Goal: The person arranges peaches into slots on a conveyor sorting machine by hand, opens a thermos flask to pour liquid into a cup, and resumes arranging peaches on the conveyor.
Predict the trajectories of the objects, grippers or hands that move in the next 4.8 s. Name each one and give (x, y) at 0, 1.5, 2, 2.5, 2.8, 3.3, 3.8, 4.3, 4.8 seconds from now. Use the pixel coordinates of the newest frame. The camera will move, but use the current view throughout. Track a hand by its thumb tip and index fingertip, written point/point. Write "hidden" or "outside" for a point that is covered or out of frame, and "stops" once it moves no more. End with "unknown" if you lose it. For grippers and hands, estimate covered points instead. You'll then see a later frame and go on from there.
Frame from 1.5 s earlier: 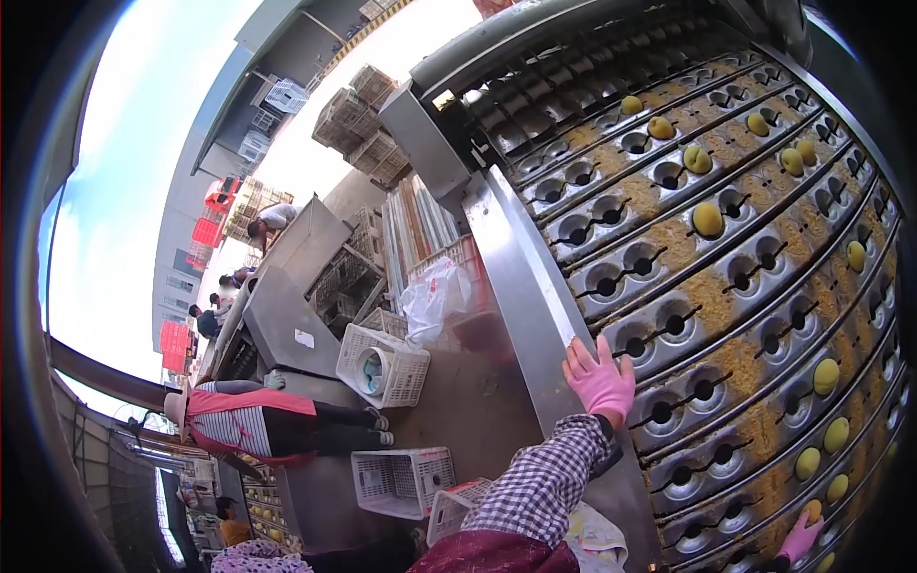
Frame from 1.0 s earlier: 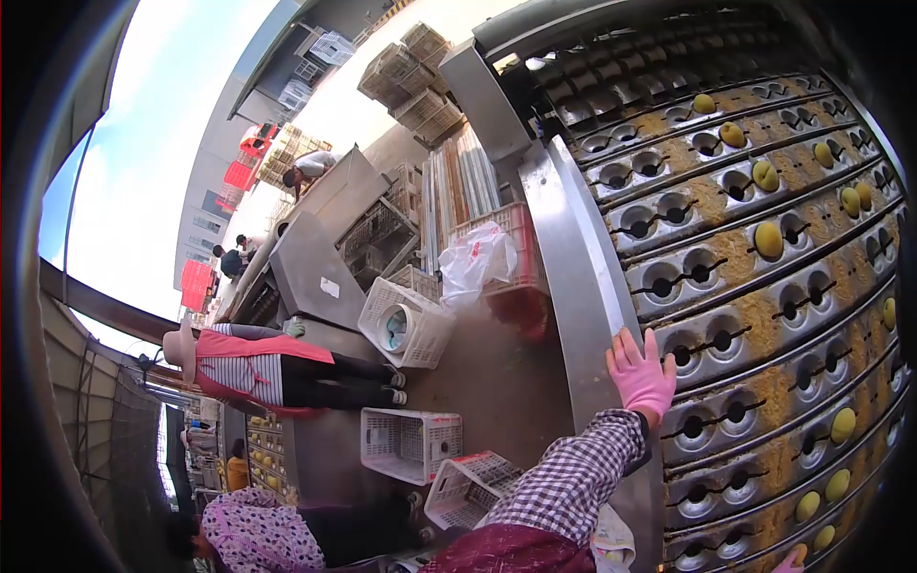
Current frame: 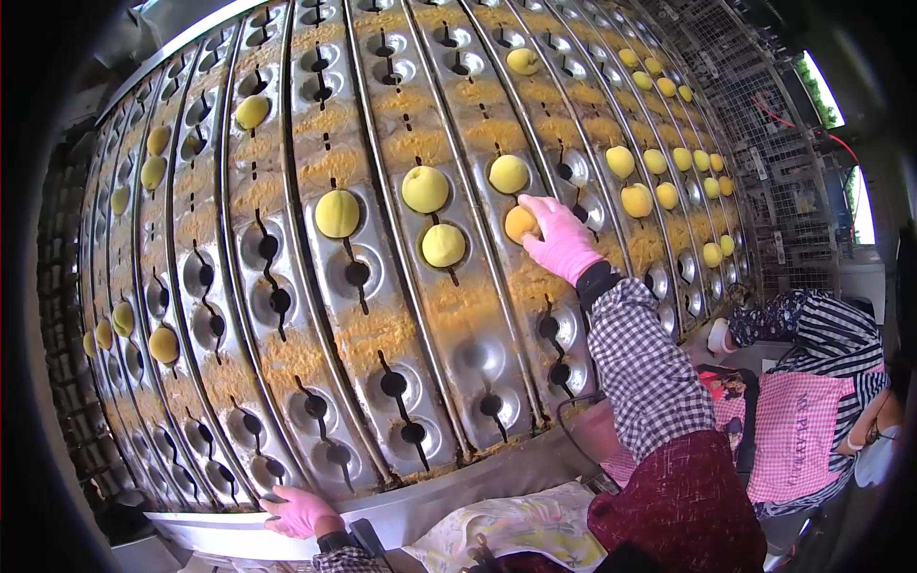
yellow peach: (443, 245) (443, 245) (443, 245) (443, 245) (443, 245) (439, 245) (451, 241) (464, 237) (458, 238)
left hand: (271, 489)/(258, 505) (228, 488)/(222, 501) (227, 494)/(218, 507) (228, 494)/(218, 507) (228, 493)/(218, 505) (201, 493)/(195, 504) (191, 494)/(186, 505) (193, 493)/(186, 504) unknown
right hand: (526, 235)/(528, 198) (415, 177)/(441, 152) (418, 195)/(425, 162) (378, 201)/(384, 155) (324, 229)/(334, 191) (433, 234)/(452, 205) (441, 254)/(463, 218) (452, 244)/(476, 211) (450, 244)/(474, 214)

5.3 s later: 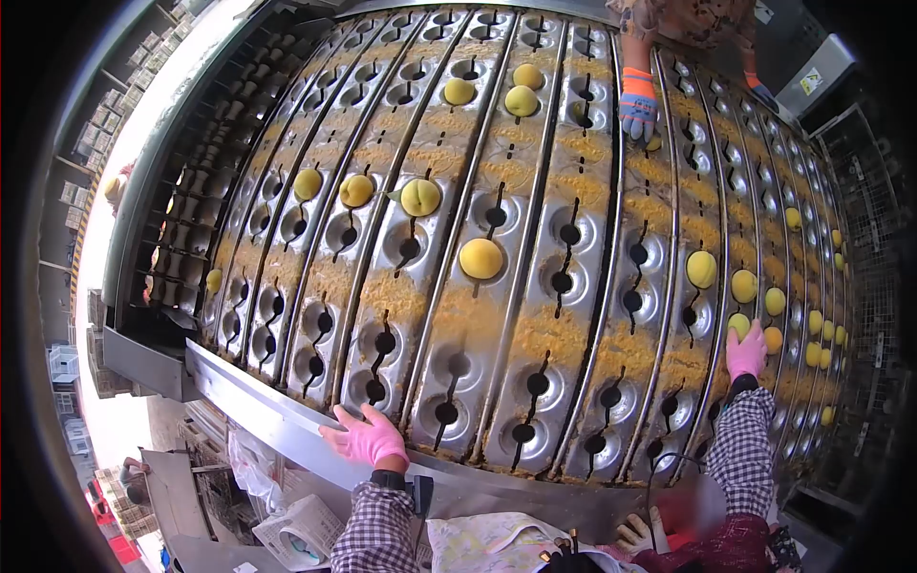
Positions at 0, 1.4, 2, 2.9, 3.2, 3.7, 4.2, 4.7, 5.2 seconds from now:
left hand: (363, 407)/(333, 409) (238, 350)/(218, 347) (249, 345)/(230, 324) (230, 331)/(215, 312) (219, 324)/(207, 308) (219, 325)/(207, 308) (218, 326)/(206, 309) (220, 326)/(207, 310) (213, 321)/(203, 305)
right hand: (733, 331)/(758, 319) (478, 262)/(495, 230) (467, 259)/(505, 237) (455, 248)/(478, 214) (422, 209)/(426, 173) (343, 195)/(349, 164) (299, 200)/(293, 172) (300, 191)/(316, 167) (311, 268)/(318, 235)

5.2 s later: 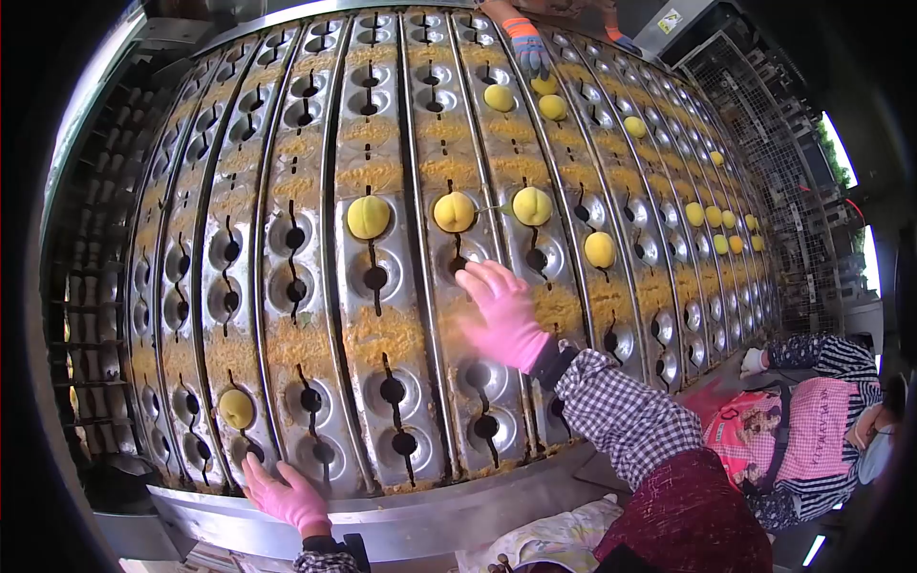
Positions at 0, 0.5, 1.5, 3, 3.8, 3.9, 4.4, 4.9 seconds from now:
left hand: (278, 467)/(247, 454) (230, 463)/(205, 451) (232, 470)/(208, 458) (194, 458)/(174, 443) (251, 423)/(224, 390) (249, 423)/(228, 389) (247, 425)/(237, 390) (247, 422)/(245, 391)
right hand: (461, 318)/(462, 273) (485, 363)/(492, 331) (437, 500)/(426, 476) (349, 507)/(338, 482) (346, 509)/(342, 484) (346, 510)/(342, 483) (346, 510)/(344, 482) (331, 511)/(328, 483)

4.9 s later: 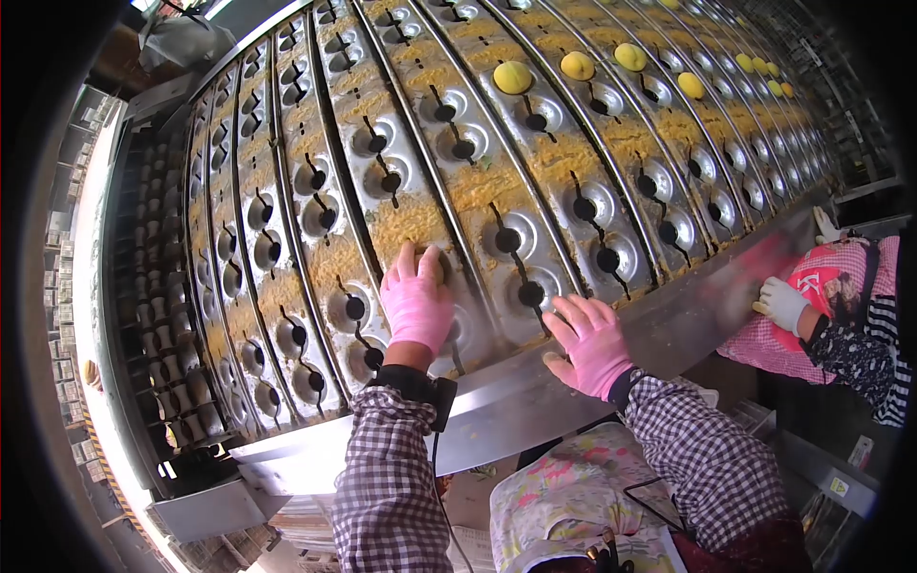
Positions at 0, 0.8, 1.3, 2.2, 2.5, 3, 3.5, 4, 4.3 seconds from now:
left hand: (437, 286)/(432, 249) (324, 459)/(292, 447) (347, 463)/(314, 453) (392, 502)/(380, 480) (357, 479)/(361, 443) (359, 539)/(302, 511) (342, 499)/(345, 463) (338, 571)/(344, 539) outside/(372, 572)
right hand: (551, 358)/(549, 315) (478, 387)/(471, 349) (480, 389)/(469, 354) (427, 435)/(419, 393) (356, 565)/(320, 529) (360, 447)/(344, 440) outside/(266, 536) (366, 471)/(356, 455) (358, 479)/(346, 466)

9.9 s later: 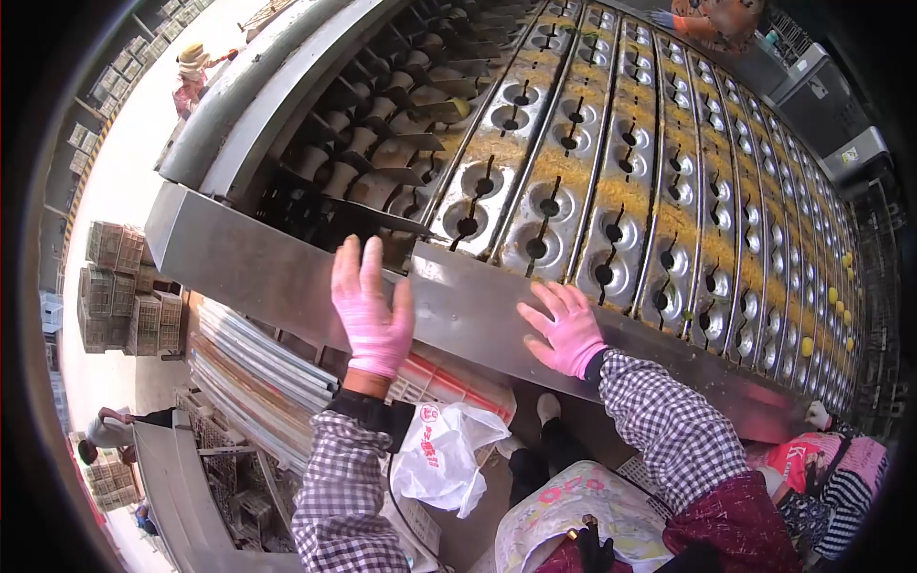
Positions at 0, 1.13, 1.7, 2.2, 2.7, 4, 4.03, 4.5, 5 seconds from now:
left hand: (398, 285)/(371, 243) (592, 438)/(594, 430) (596, 461)/(585, 443) (531, 486)/(521, 470) (489, 513)/(476, 502) (502, 510)/(499, 508) (502, 509)/(498, 506) (509, 493)/(500, 485) (515, 490)/(505, 479)
right hand: (532, 341)/(523, 307) (616, 431)/(620, 423) (579, 462)/(563, 468) (565, 469)/(543, 470) (456, 409)/(457, 398) (454, 384)/(457, 374) (459, 383)/(462, 372) (479, 411)/(481, 402) (539, 437)/(543, 433)

